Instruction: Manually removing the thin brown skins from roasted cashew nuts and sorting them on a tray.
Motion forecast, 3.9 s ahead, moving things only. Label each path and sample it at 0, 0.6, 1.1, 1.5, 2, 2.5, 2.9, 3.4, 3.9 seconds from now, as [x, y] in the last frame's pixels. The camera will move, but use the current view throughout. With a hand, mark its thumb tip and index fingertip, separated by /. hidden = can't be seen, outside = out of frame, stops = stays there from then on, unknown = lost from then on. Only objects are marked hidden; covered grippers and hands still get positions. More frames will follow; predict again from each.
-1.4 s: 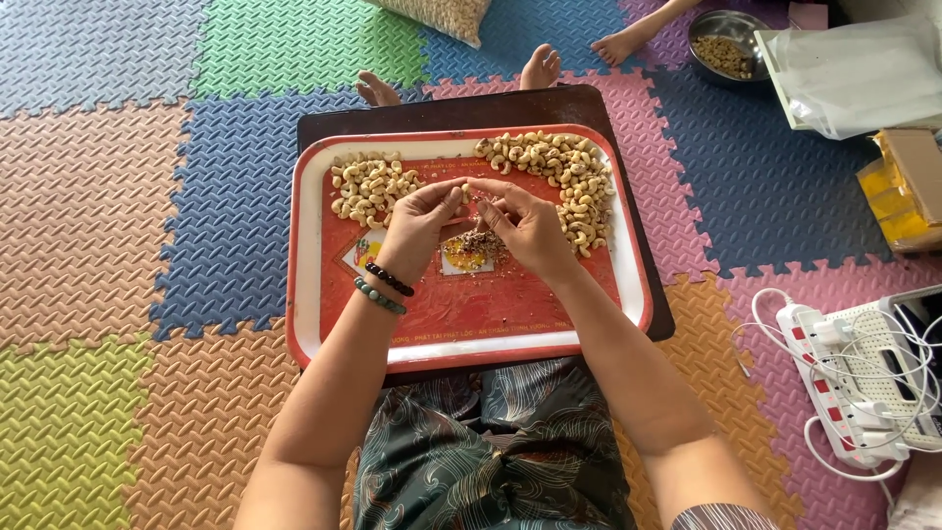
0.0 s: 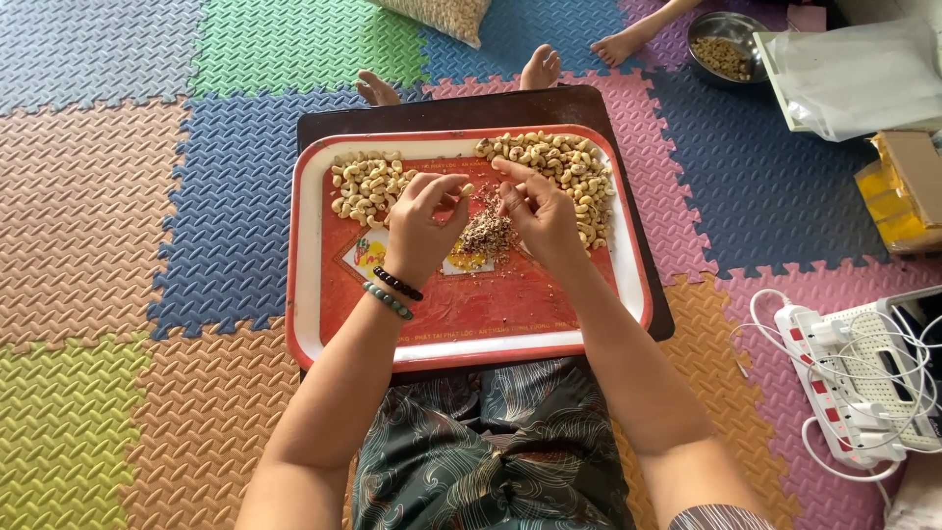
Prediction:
small black-handled knife: [527, 200] [511, 209] [510, 212] hidden hidden hidden [545, 189] [549, 205] [551, 194]
left hand: [466, 196]/[466, 173] [466, 196]/[465, 182] [464, 196]/[459, 175] [466, 197]/[453, 168] [449, 191]/[445, 169] [434, 191]/[439, 180] [476, 216]/[481, 204] [477, 217]/[482, 204] [484, 220]/[487, 197]
right hand: [502, 187]/[494, 165] [483, 204]/[476, 185] [482, 209]/[475, 193] [491, 200]/[482, 184] [517, 181]/[513, 181] [539, 237]/[532, 177] [531, 221]/[527, 160] [538, 233]/[524, 182] [507, 216]/[519, 158]

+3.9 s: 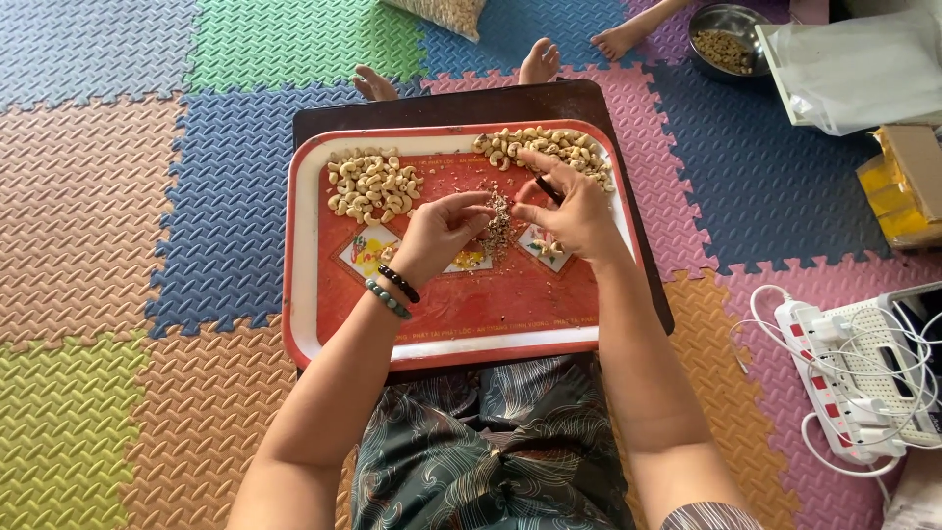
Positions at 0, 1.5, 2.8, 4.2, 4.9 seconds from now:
small black-handled knife: [549, 190] [510, 214] stops
left hand: [482, 217]/[485, 194] [466, 204]/[457, 172] [471, 203]/[464, 179] [465, 197]/[466, 175] [457, 192]/[455, 172]
right hand: [505, 213]/[517, 154] [477, 206]/[472, 182] [477, 201]/[472, 189] [482, 197]/[475, 178] [479, 201]/[470, 184]

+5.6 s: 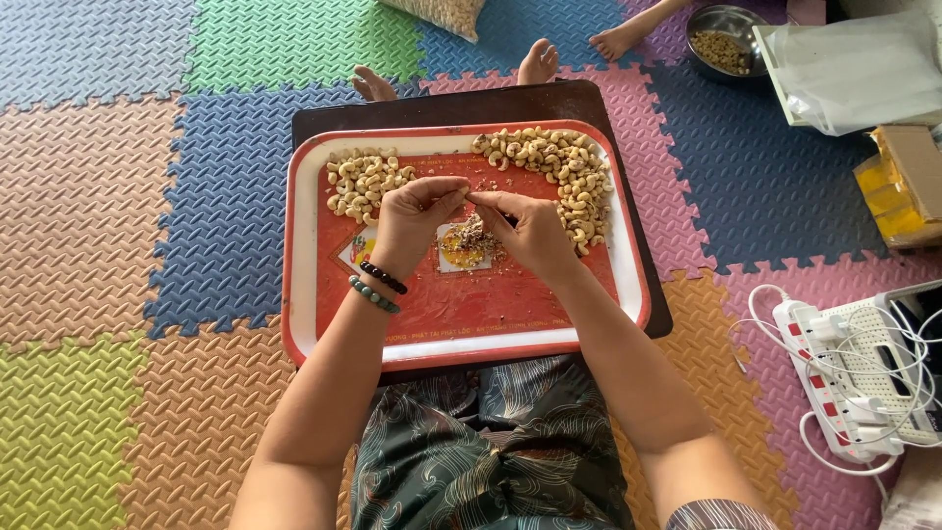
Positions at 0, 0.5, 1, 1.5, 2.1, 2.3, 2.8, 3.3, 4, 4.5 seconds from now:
right hand: [476, 208]/[465, 200] [470, 197]/[461, 188] [477, 198]/[468, 187] [471, 204]/[462, 188] [476, 202]/[464, 190] [476, 197]/[466, 187] [470, 202]/[465, 188] [473, 201]/[468, 185] [481, 198]/[469, 182] [484, 196]/[474, 179]

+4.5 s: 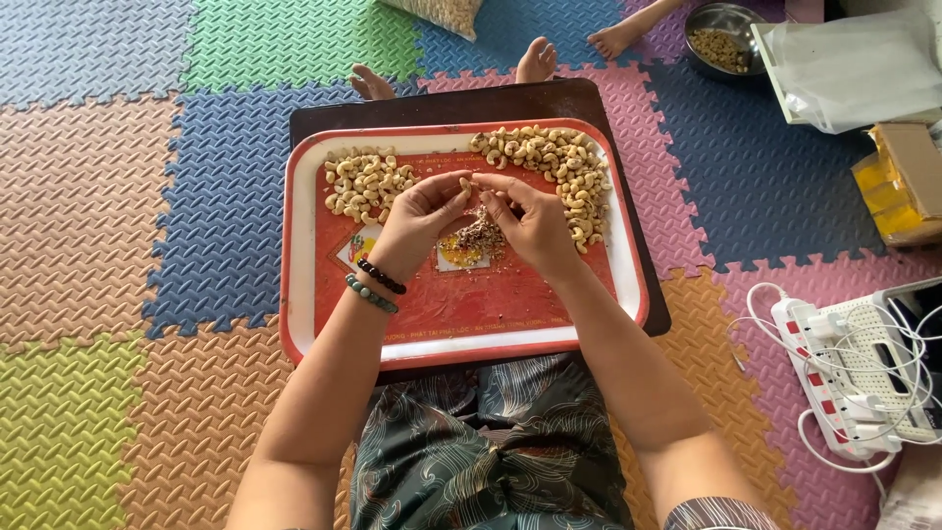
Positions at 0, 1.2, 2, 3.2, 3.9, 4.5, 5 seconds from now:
small black-handled knife: [514, 208] [511, 207] [511, 210] [555, 188] [528, 195] [507, 214] [508, 215]
left hand: [461, 196]/[462, 171] [464, 194]/[465, 171] [459, 194]/[465, 173] [493, 216]/[480, 180] [461, 190]/[460, 174] [454, 190]/[457, 172] [453, 191]/[457, 172]
right hand: [483, 195]/[473, 178] [477, 192]/[469, 179] [479, 192]/[469, 180] [532, 208]/[535, 160] [501, 181]/[492, 160] [475, 206]/[465, 189] [472, 204]/[465, 187]

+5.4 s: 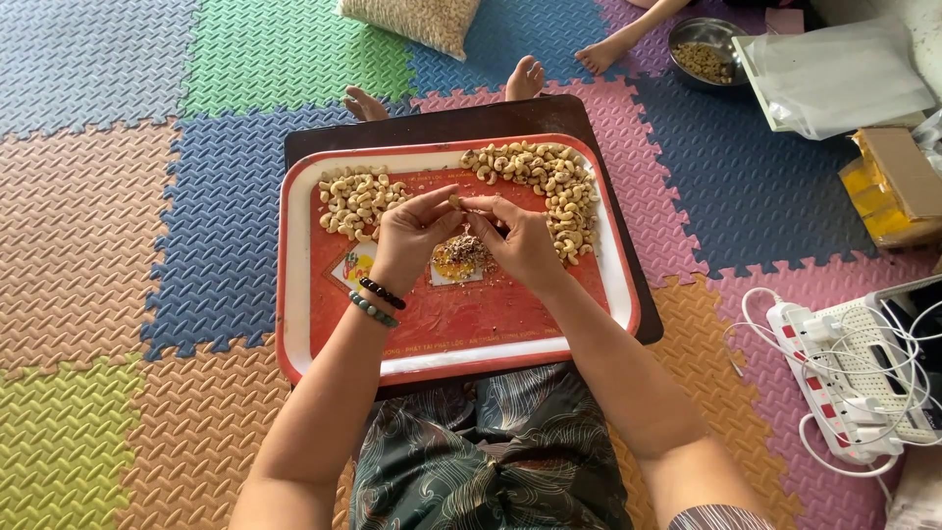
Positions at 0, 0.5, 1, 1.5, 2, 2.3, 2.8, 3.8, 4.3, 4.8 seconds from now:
small black-handled knife: [497, 225] [497, 223] [496, 225] [498, 220] [512, 215] [593, 177] [611, 250] [611, 250] [494, 213] [495, 226]
left hand: [455, 213]/[450, 184] [459, 214]/[455, 183] [458, 217]/[459, 186] [438, 194]/[453, 198] [430, 189]/[441, 199] [392, 180]/[371, 170] [445, 205]/[443, 194] [467, 225]/[468, 212] [456, 217]/[461, 203] [449, 221]/[444, 191]
right hand: [468, 216]/[460, 203] [468, 214]/[463, 200] [468, 219]/[467, 199] [474, 211]/[465, 199] [487, 206]/[477, 183] [581, 174]/[599, 137] [542, 214]/[535, 175] [523, 203]/[515, 166] [456, 229]/[462, 179] [469, 219]/[457, 202]

